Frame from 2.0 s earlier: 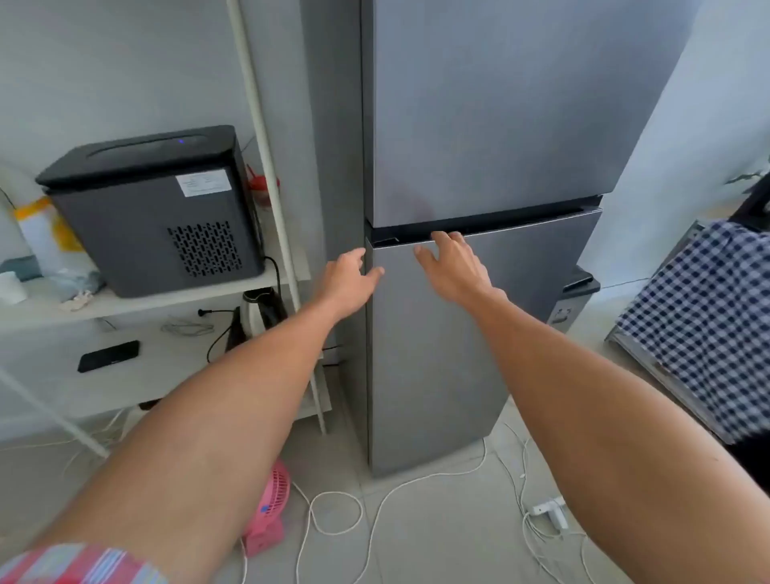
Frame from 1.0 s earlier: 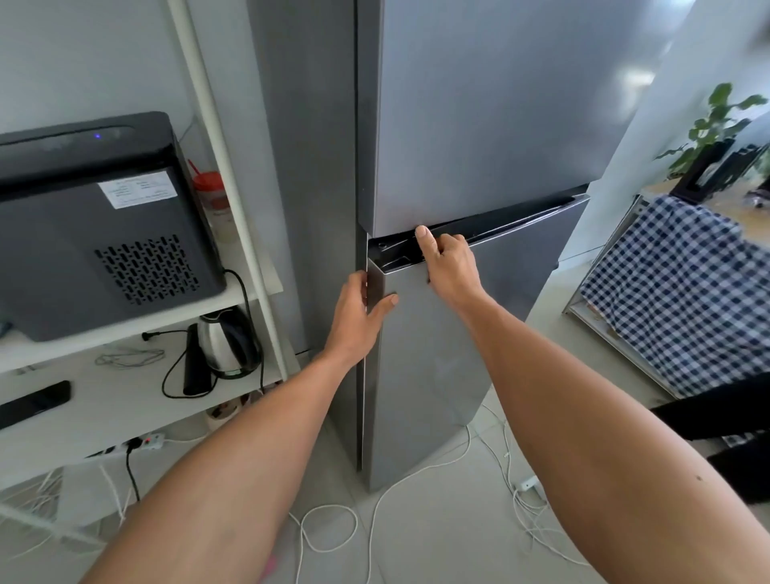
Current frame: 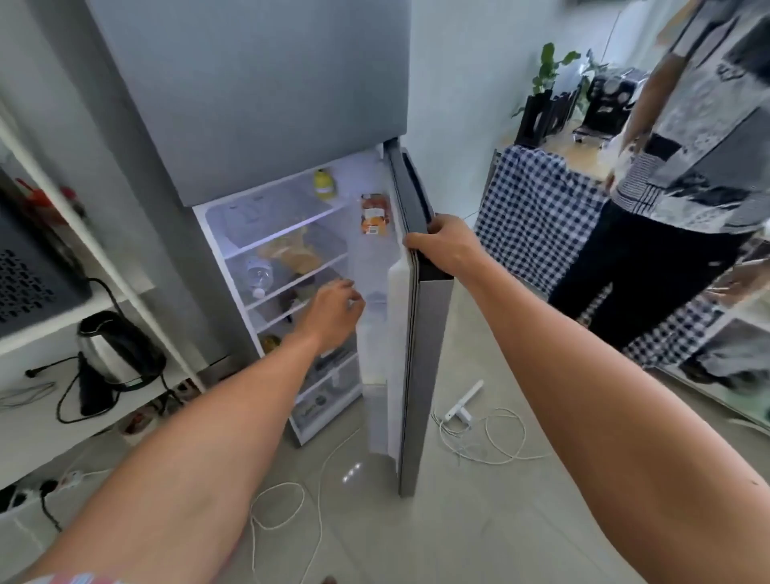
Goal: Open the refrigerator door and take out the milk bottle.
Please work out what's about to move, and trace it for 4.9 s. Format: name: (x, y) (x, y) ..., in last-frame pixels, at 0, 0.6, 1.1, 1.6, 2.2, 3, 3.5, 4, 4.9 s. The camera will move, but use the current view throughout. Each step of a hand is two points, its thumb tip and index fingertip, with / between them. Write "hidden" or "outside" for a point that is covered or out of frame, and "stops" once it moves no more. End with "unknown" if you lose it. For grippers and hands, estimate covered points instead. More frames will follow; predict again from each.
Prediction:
grey lower refrigerator door: (409, 319) (451, 292) (447, 285) (444, 270) (453, 280) (419, 312) (332, 324) (298, 314) (297, 294)
white plastic milk bottle: hidden (459, 328) (459, 328) (459, 329) (437, 325) (350, 334) (238, 312) (165, 301) (154, 285)
blue bottle cap: hidden hidden (466, 292) (462, 295) (401, 298) (335, 271) (237, 242) (154, 236) (126, 222)
left hand: (359, 303)/(358, 305) (463, 293)/(463, 295) (455, 309)/(446, 322) (452, 312)/(469, 327) (395, 312)/(413, 321) (315, 286)/(325, 299) (208, 256)/(231, 279) (133, 255)/(153, 280) (114, 241)/(121, 271)
right hand: (407, 239)/(425, 245) (537, 227)/(541, 229) (538, 216)/(549, 227) (537, 216)/(546, 228) (538, 215)/(548, 225) (472, 244)/(478, 257) (310, 243)/(345, 249) (240, 245)/(252, 250) (232, 254)/(227, 244)

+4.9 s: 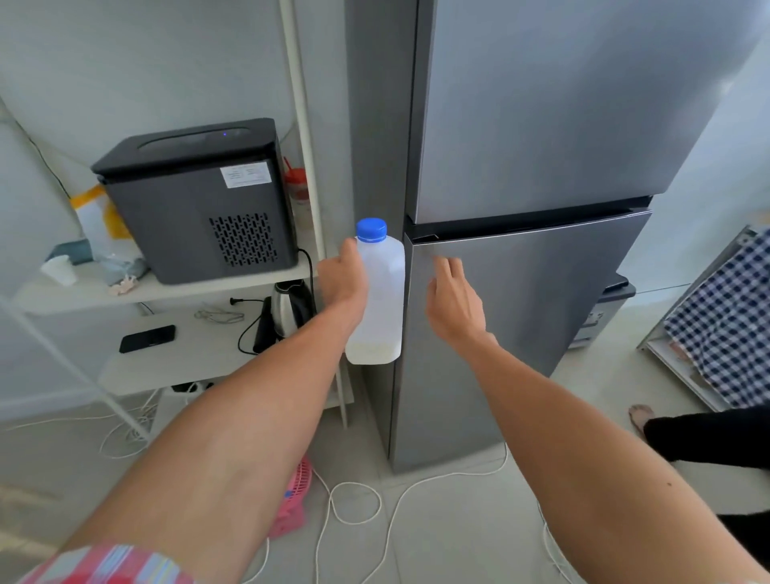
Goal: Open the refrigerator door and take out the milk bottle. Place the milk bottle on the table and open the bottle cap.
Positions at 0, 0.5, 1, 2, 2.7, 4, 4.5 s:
white plastic milk bottle: (377, 296) (402, 293) (530, 330) hidden hidden hidden hidden
blue bottle cap: (372, 229) (402, 217) (558, 246) hidden hidden hidden hidden
left hand: (355, 243)/(350, 270) (386, 230)/(379, 257) (532, 253)/(517, 283) unknown
right hand: (439, 281)/(435, 268) (437, 290)/(410, 316) (580, 343)/(530, 353) unknown

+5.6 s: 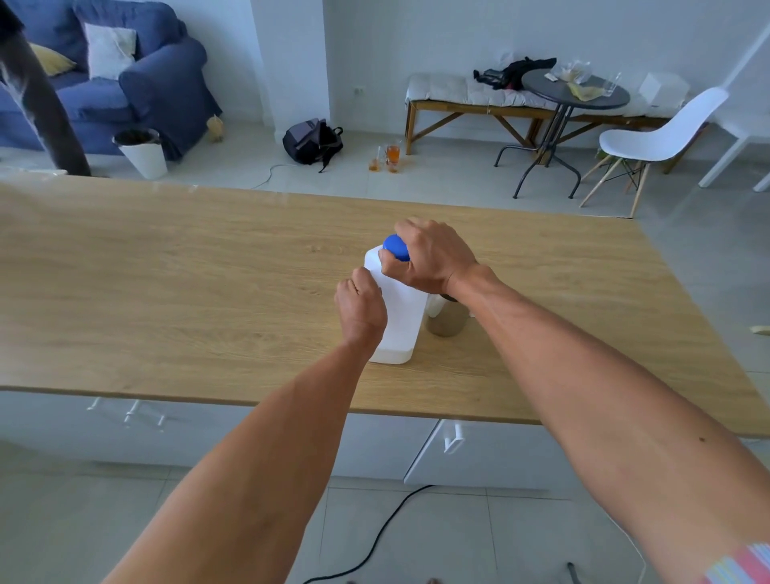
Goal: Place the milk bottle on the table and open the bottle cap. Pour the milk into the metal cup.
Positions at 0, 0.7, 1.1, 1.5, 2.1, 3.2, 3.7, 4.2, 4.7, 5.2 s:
white plastic milk bottle: (397, 309) (398, 307) (397, 306) (397, 304) (398, 303) (400, 304) (401, 306) (393, 313) (381, 316) (378, 312)
blue bottle cap: (397, 247) (396, 239) (455, 251) (449, 345) (445, 359) stops
left hand: (361, 283)/(366, 293) (360, 282)/(369, 296) (362, 278)/(371, 298) (362, 279)/(368, 299) (362, 281)/(366, 297) (365, 278)/(370, 296) (377, 252)/(376, 276) (402, 253)/(394, 276) (415, 265)/(408, 287) (418, 266)/(413, 285)
right hand: (385, 250)/(412, 251) (384, 248)/(405, 247) (440, 260)/(457, 246) (435, 353)/(446, 340) (429, 366)/(446, 354) (484, 311)/(475, 320) (475, 322)/(470, 326) (474, 319)/(468, 326) (473, 318)/(464, 325) (472, 320)/(461, 325)

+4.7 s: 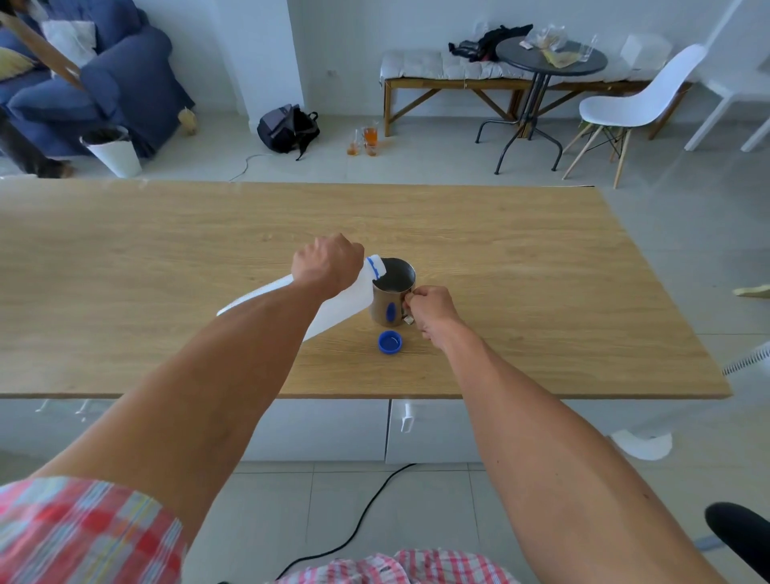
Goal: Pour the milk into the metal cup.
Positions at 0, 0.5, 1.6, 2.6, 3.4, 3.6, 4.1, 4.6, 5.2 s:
white plastic milk bottle: (313, 301) (310, 297) (302, 288) stops

